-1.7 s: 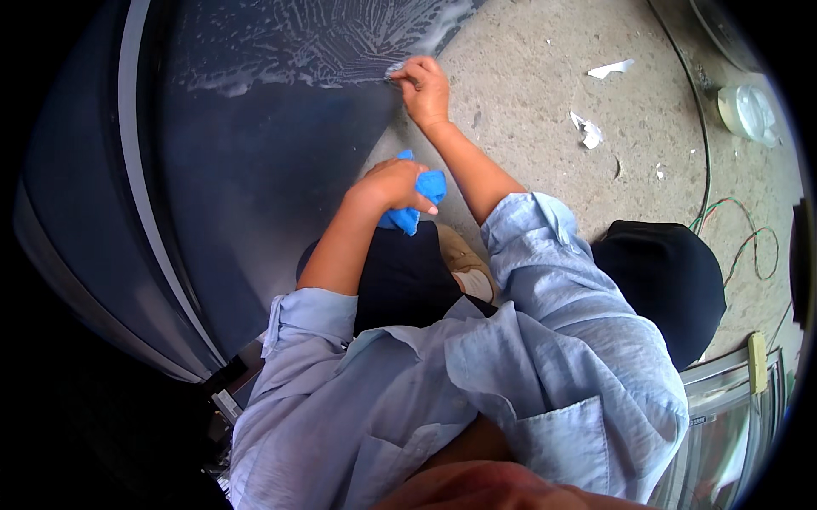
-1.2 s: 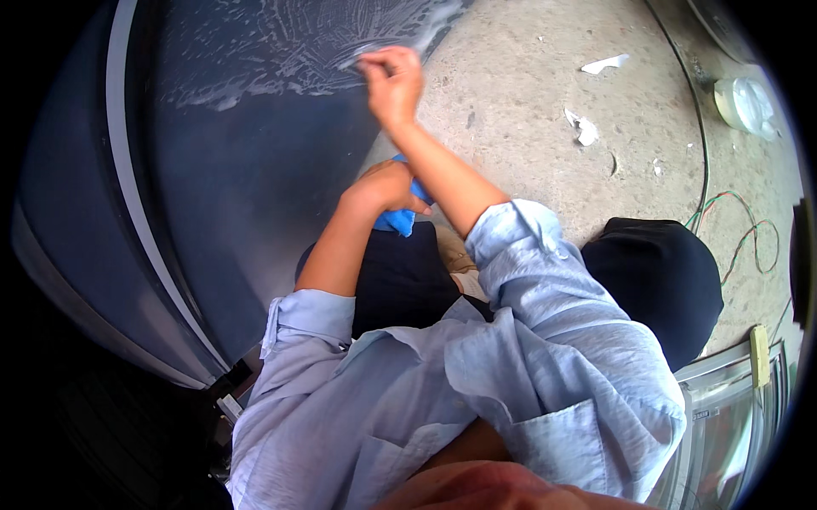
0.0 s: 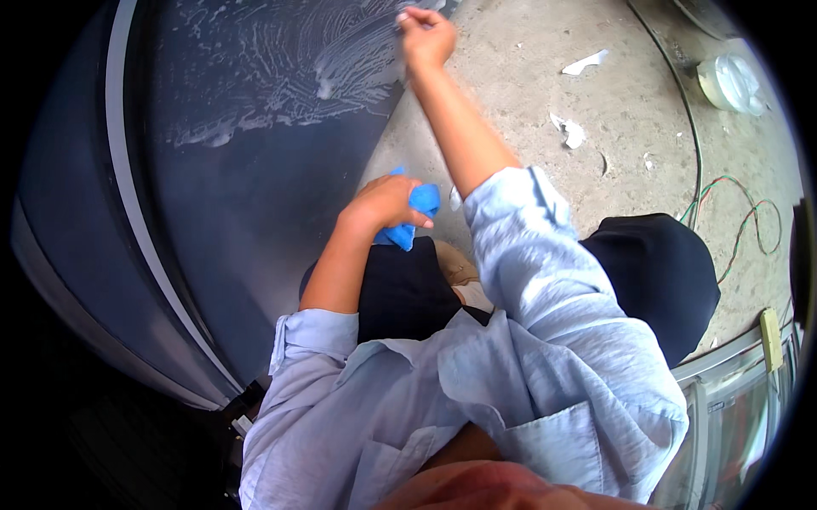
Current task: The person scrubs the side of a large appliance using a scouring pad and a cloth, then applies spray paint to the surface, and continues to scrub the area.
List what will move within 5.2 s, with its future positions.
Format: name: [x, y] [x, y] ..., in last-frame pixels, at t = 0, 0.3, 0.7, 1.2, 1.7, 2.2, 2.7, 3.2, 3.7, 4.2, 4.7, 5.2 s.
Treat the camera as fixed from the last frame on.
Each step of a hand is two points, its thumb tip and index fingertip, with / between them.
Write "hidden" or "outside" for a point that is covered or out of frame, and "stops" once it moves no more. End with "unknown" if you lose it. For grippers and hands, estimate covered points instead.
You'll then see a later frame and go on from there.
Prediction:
small gray scouring pad: [401, 19] [384, 25] [362, 34] [390, 29] [401, 32] [402, 24] [374, 39] [347, 57] [375, 41] [373, 55] [402, 66] [393, 84]
left hand: [429, 226]/[420, 195] [430, 224]/[419, 193] [427, 222]/[420, 195] [430, 222]/[419, 195] [427, 225]/[417, 196] [426, 226]/[421, 194] [429, 227]/[424, 195] [432, 225]/[425, 194] [431, 225]/[423, 193] [427, 230]/[420, 197] [422, 231]/[417, 201] [417, 239]/[410, 208]
right hand: [393, 17]/[397, 15] outside [365, 42]/[366, 40] [389, 30]/[396, 26] [404, 30]/[405, 28] [404, 23]/[408, 21] [375, 43]/[379, 40] [348, 62]/[354, 58] [378, 41]/[383, 38] [377, 49]/[381, 48] [402, 55]/[407, 55] [388, 80]/[394, 78]

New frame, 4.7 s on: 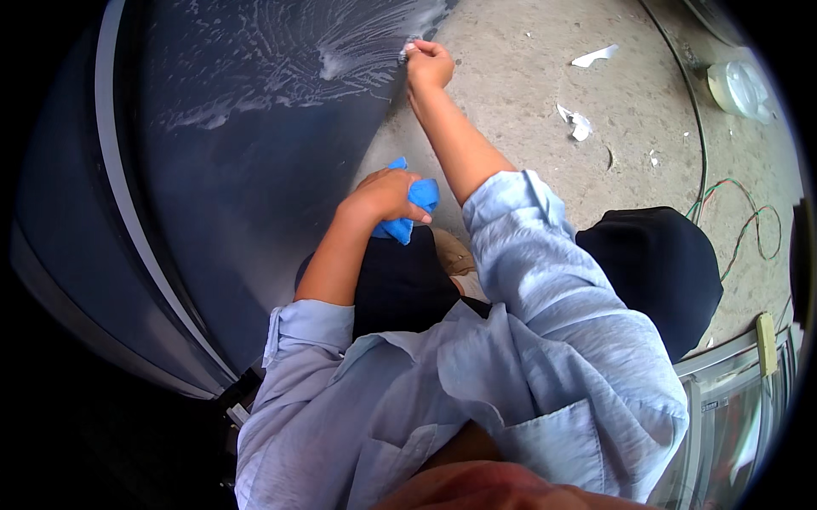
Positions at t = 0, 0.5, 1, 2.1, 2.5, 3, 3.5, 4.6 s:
small gray scouring pad: [405, 52] [394, 70] [374, 91] [440, 19] [414, 50] [419, 50] [428, 35] [376, 64]
left hand: [422, 221]/[417, 190] [417, 229]/[410, 197] [414, 226]/[408, 195] [422, 220]/[415, 186] [421, 221]/[413, 191] [412, 222]/[400, 194] [416, 222]/[403, 189] [418, 218]/[410, 180]
right hand: [405, 41]/[410, 42] [390, 67]/[396, 64] [374, 89]/[380, 86] [443, 22]/[441, 22] [413, 53]/[415, 51] [418, 51]/[419, 51] [423, 42]/[426, 42] [386, 67]/[380, 67]

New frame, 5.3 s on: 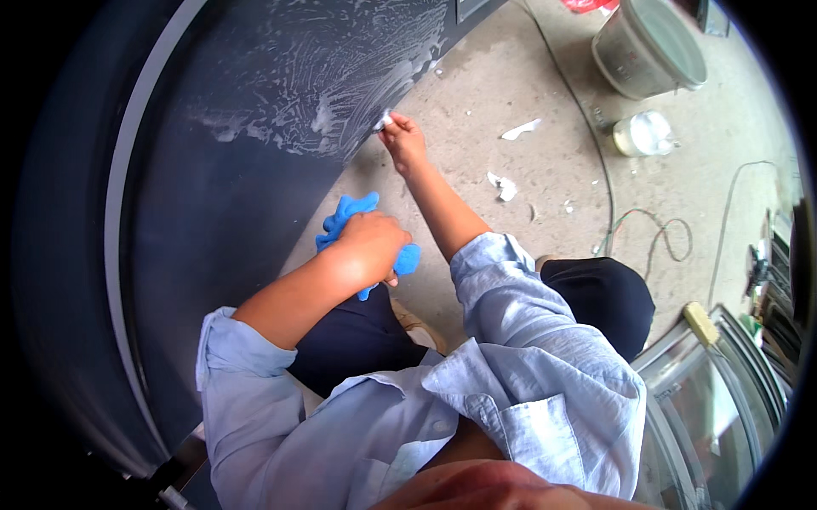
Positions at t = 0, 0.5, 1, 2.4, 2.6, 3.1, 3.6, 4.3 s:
small gray scouring pad: [383, 121] [476, 83] [461, 86] [426, 52] [415, 66] [415, 36] [413, 29] [398, 39]
blue cloth: [361, 235] [430, 217] [404, 225] [282, 367] [283, 379] [289, 366] stops
left hand: [387, 285]/[400, 248] [447, 292]/[464, 268] [422, 289]/[434, 268] [279, 360]/[267, 358] [290, 375]/[279, 374] [282, 358]/[273, 357] stops
right hand: [385, 121]/[387, 116] [472, 74]/[471, 72] [464, 81]/[454, 75] [427, 61]/[430, 55] [416, 74]/[419, 68] [420, 47]/[420, 41] [427, 36]/[428, 30] [407, 47]/[408, 40]

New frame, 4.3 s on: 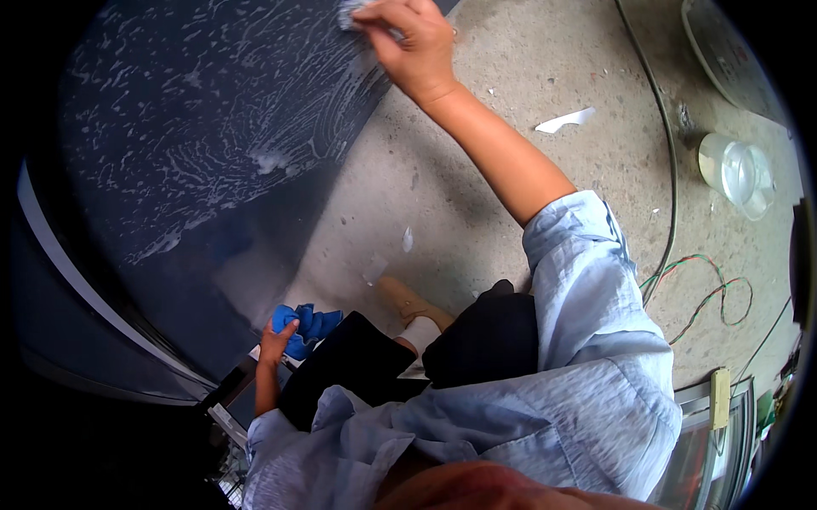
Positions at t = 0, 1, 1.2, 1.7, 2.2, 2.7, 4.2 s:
small gray scouring pad: [351, 14] [391, 65] [335, 60] [369, 36] [342, 69] [373, 31] [340, 73]
blue cloth: [304, 328] [302, 327] [303, 331] [302, 329] [302, 330] [303, 333] [280, 336]
left hand: [295, 321]/[291, 317] [293, 320]/[287, 316] [295, 323]/[288, 319] [291, 320]/[287, 318] [292, 321]/[288, 317] [292, 327]/[286, 322] [280, 329]/[265, 309]
right hand: [371, 18]/[365, 13] [396, 72]/[392, 66] [359, 62]/[351, 60] [371, 47]/[374, 42] [356, 69]/[353, 70] [382, 37]/[382, 33] [357, 68]/[358, 69]

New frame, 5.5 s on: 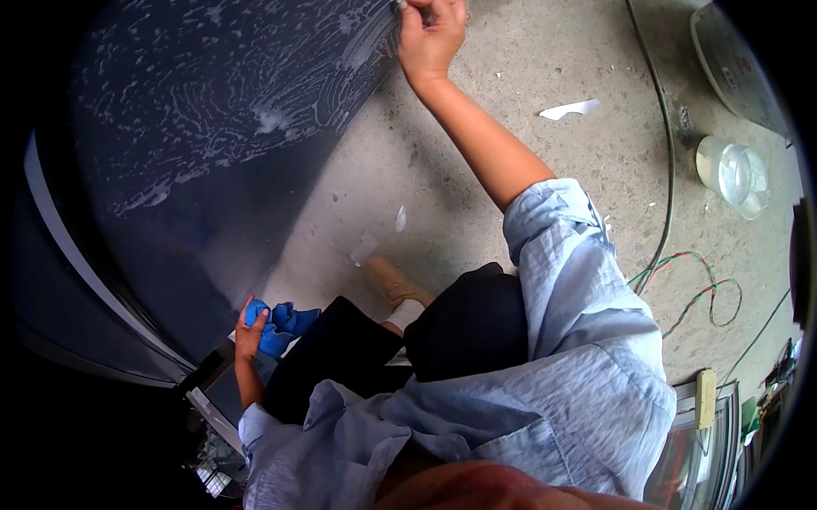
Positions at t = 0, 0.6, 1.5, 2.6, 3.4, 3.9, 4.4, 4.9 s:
small gray scouring pad: [401, 5] [366, 60] [394, 61] outside outside outside [223, 33] [265, 114]
left hand: [264, 311]/[252, 296] [264, 311]/[253, 296] [263, 311]/[252, 297] [266, 304]/[254, 288] [271, 300]/[258, 283] stops
right hand: [398, 15]/[399, 14] [384, 52]/[386, 55] [398, 61]/[402, 60] outside outside outside [271, 32]/[239, 43] [298, 117]/[278, 125]

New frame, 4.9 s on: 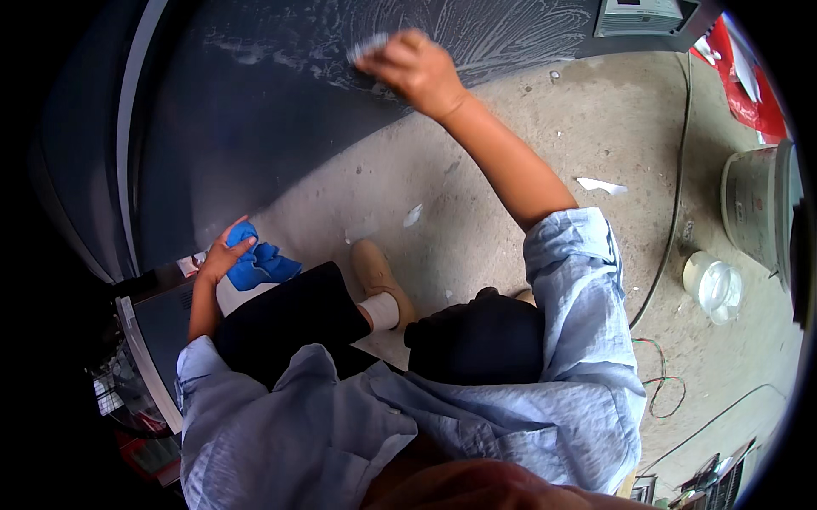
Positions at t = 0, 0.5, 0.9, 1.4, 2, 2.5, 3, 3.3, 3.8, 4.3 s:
small gray scouring pad: [366, 50] [360, 82] [388, 51] [575, 116] hidden hidden hidden hidden [640, 216] hidden
blue cloth: [259, 259] [257, 265] [255, 269] [292, 224] [379, 188] [368, 188] [365, 188] [374, 187] [373, 192] [380, 188]
clear plastic jug: [712, 286] [712, 286] [712, 286] [712, 286] [712, 286] [690, 250] [690, 241] [638, 220] [628, 216] [628, 216]
left hand: [253, 238]/[246, 216] [250, 245]/[244, 224] [252, 250]/[245, 229] [298, 217]/[305, 181] [364, 211]/[399, 167] [359, 209]/[391, 163] [359, 207]/[390, 162] [365, 208]/[398, 162] [366, 211]/[399, 164] [384, 212]/[414, 168]
right hand: [392, 70]/[372, 65] [384, 99]/[373, 97] [408, 72]/[391, 67] [578, 126]/[586, 117] [690, 240]/[694, 241] [676, 249]/[685, 253] [668, 252]/[671, 256] [622, 240]/[625, 240] [634, 228]/[642, 220] [622, 221]/[622, 218]

